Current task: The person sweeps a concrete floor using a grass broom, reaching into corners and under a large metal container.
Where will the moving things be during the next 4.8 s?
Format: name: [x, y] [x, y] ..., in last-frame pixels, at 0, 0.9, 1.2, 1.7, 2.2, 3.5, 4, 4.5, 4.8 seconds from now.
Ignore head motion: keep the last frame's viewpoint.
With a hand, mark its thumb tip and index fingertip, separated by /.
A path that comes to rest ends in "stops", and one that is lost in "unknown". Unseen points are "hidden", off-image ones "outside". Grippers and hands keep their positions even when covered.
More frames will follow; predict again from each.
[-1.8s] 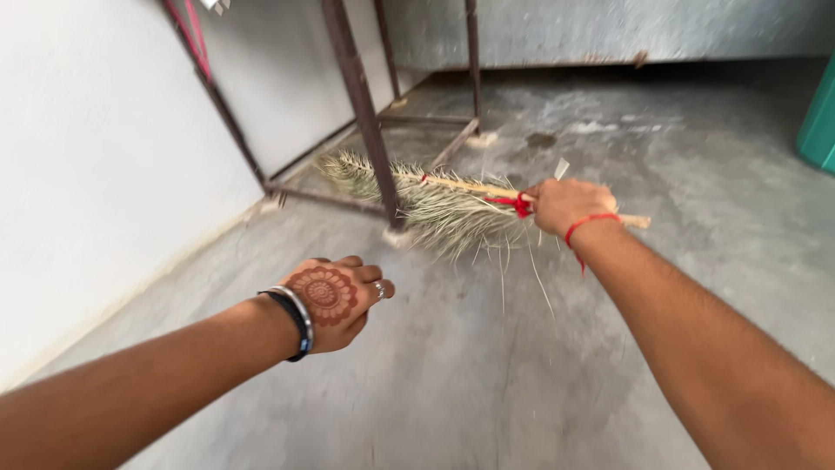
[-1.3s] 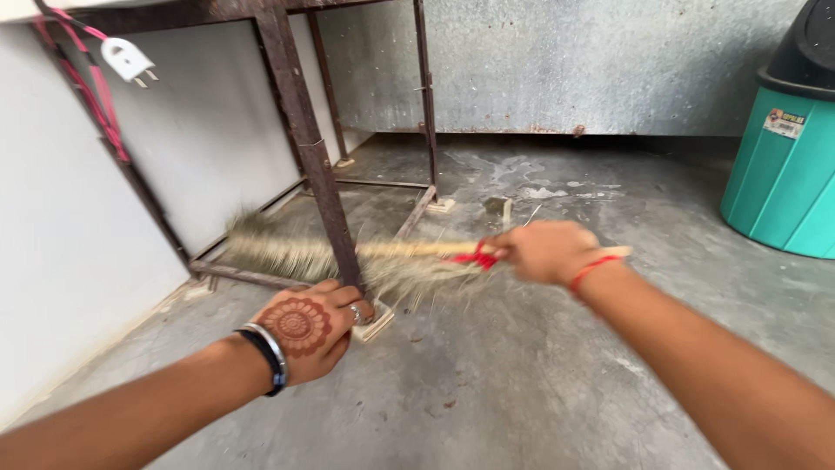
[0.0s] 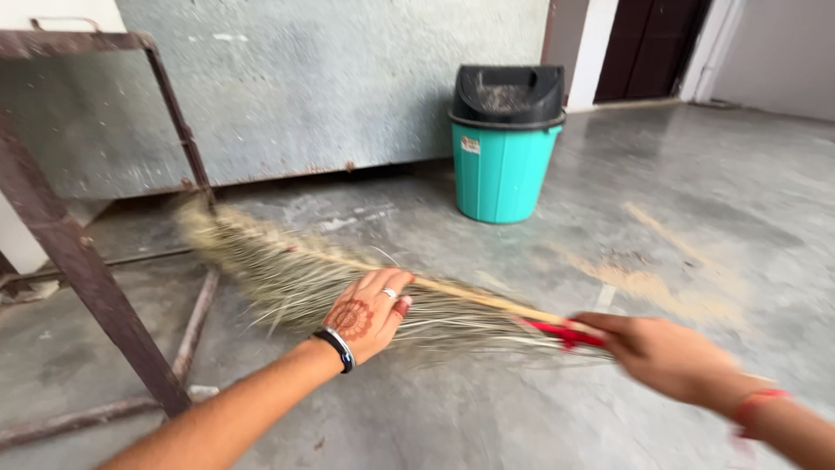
grass broom with red ties: [365, 287] [340, 321] [432, 313] [368, 280] [425, 315] [603, 346] outside outside outside
left hand: [404, 300]/[407, 278] [397, 375]/[405, 355] [410, 368]/[415, 352] [387, 339]/[389, 322] [428, 357]/[430, 342] [577, 409]/[578, 391] [659, 463]/[662, 447] [695, 448]/[699, 432] [669, 446]/[668, 434]
right hand: [598, 342]/[578, 318] [465, 376]/[456, 368] [561, 395]/[553, 385] [453, 376]/[455, 367] [532, 425]/[536, 420] outside outside outside outside

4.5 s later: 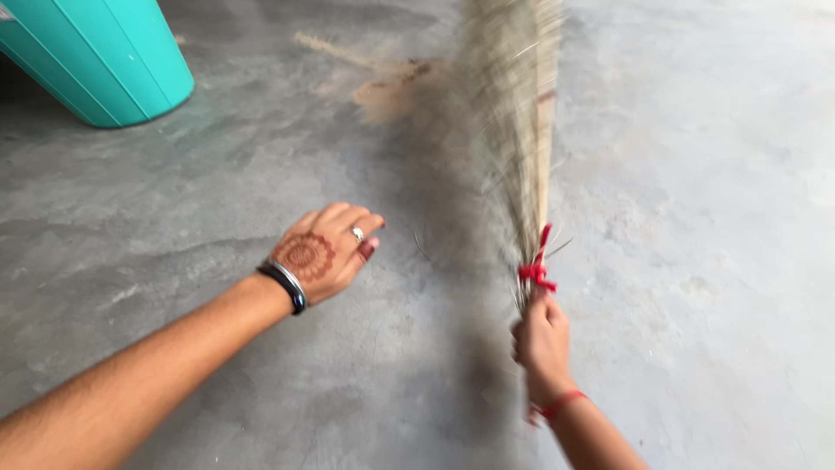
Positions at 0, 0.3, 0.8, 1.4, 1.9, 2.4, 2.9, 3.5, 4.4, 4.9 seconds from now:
grass broom with red ties: [528, 102] [751, 231] [490, 183] [544, 150] [386, 153] outside outside [30, 266] [427, 127] [682, 102]
left hand: [372, 241]/[376, 224] [353, 254]/[357, 243] [278, 289]/[284, 280] [251, 297]/[256, 277] [201, 305]/[206, 284] [43, 314]/[48, 276] [19, 359]/[21, 322] [58, 337]/[69, 302] [250, 260]/[266, 223] [396, 223]/[414, 192]
right hand: [542, 293]/[528, 316] [570, 317]/[545, 319] [418, 317]/[396, 330] [467, 293]/[450, 303] [392, 298]/[379, 321] [243, 428]/[258, 414] [189, 382]/[216, 389] [248, 382]/[268, 380] [582, 212]/[584, 228] [795, 254]/[773, 283]

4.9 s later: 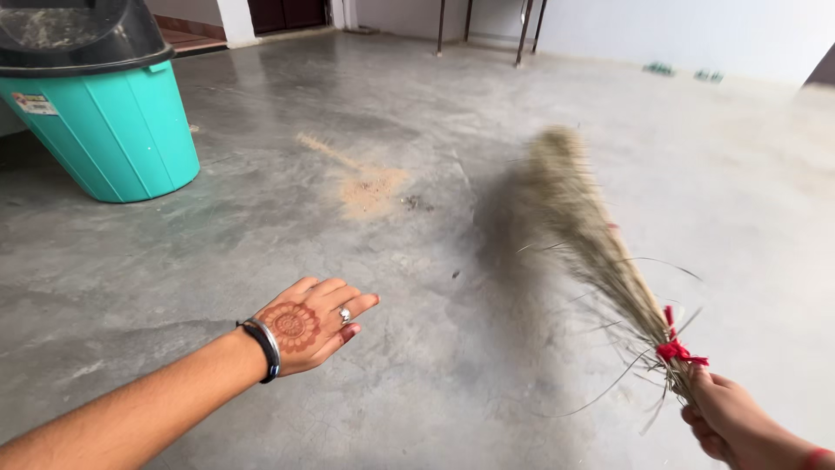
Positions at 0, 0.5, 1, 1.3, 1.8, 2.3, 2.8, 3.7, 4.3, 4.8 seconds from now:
grass broom with red ties: [598, 232] [499, 259] [499, 196] [699, 233] [563, 204] [437, 193] [630, 157] [469, 141] [622, 111] [627, 148]
left hand: [352, 327]/[371, 299] [368, 342]/[389, 317] [445, 276]/[466, 259] [513, 243]/[523, 225] [512, 232]/[513, 216] [513, 203]/[512, 186] [514, 186]/[515, 178] [468, 159]/[469, 157] [503, 149]/[505, 147] [495, 153]/[493, 154]
right hand: [694, 368]/[682, 393] [487, 383]/[474, 399] [540, 323]/[528, 342] [689, 333]/[677, 346] [605, 293]/[599, 312] [515, 265]/[516, 288] [681, 262]/[675, 283] [546, 199]/[548, 190] [666, 195]/[670, 215] [629, 220]/[639, 220]

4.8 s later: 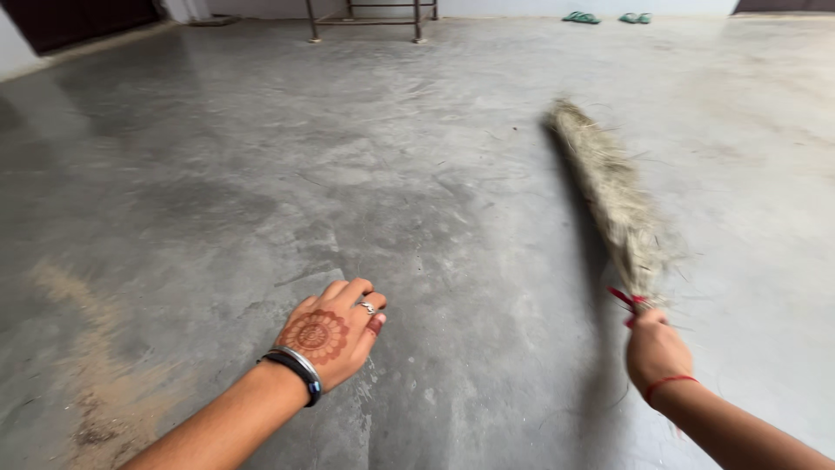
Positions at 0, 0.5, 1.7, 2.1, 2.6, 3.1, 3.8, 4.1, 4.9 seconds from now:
grass broom with red ties: [613, 196] [357, 248] [638, 147] [481, 159] [540, 122] [507, 125] [253, 142] [361, 77] [410, 102]
left hand: [377, 319]/[377, 310] [428, 328]/[424, 309] [509, 230]/[505, 222] [491, 198]/[485, 190] [501, 135]/[499, 128] [424, 152]/[422, 146] [326, 121]/[331, 117] [330, 83]/[336, 73] [369, 122]/[368, 121]
right hand: [644, 330]/[659, 325] [507, 352]/[505, 334] [725, 256]/[706, 238] [580, 269]/[560, 245] [654, 236]/[655, 211] [570, 214]/[567, 200] [421, 182]/[399, 165] [492, 145]/[491, 123] [477, 170]/[467, 158]

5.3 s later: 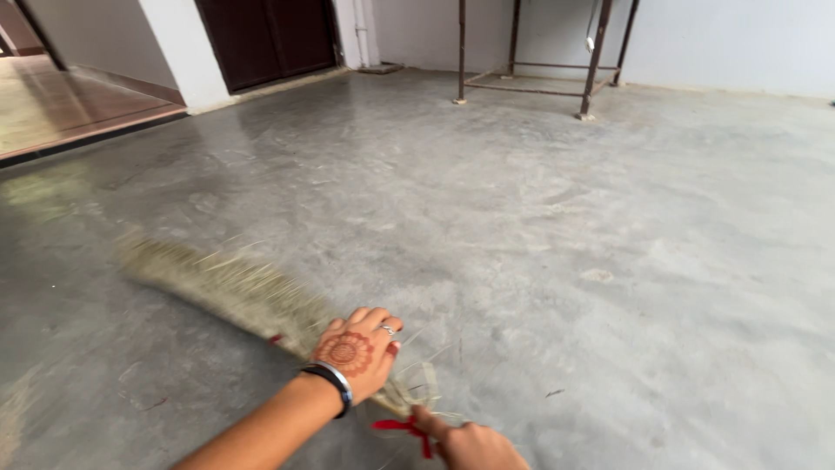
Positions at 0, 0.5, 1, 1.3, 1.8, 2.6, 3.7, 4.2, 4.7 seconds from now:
grass broom with red ties: [280, 320] [496, 215] [607, 238] [443, 253] [469, 146] [588, 169] [633, 91] [388, 118] [507, 66]
left hand: [392, 347]/[396, 329] [476, 304]/[474, 283] [498, 326]/[498, 310] [465, 328]/[470, 308] [455, 260]/[442, 242] [550, 186]/[533, 186] [501, 124]/[489, 135] [434, 107]/[426, 114] [445, 42]/[436, 55]
right hand: [445, 441]/[417, 402] [650, 373]/[637, 334] [678, 383]/[671, 350] [528, 424]/[516, 375] [712, 337]/[660, 278] outside/[749, 279] [694, 162]/[676, 167] [550, 187]/[508, 173] [671, 98]/[642, 97]

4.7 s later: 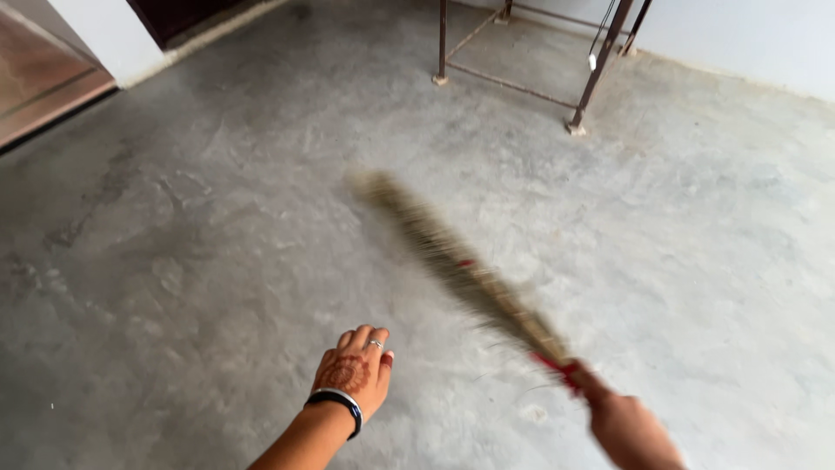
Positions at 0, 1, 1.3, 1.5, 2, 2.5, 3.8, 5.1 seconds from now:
grass broom with red ties: [465, 265] [292, 288] [432, 176] [534, 172] [425, 183] [332, 214] [289, 152] [334, 86]
left hand: [388, 355]/[382, 336] [368, 261]/[362, 250] [382, 244]/[378, 236] [395, 228]/[390, 218] [396, 215]/[387, 208] [398, 180]/[390, 175] [317, 135]/[314, 133] [310, 91]/[308, 96]
right hand: [599, 399]/[581, 362] [443, 326]/[415, 312] [542, 256]/[525, 244] [569, 240]/[565, 241] [503, 251]/[493, 238] [458, 270]/[448, 264] [387, 209]/[373, 200] [380, 131]/[380, 127]

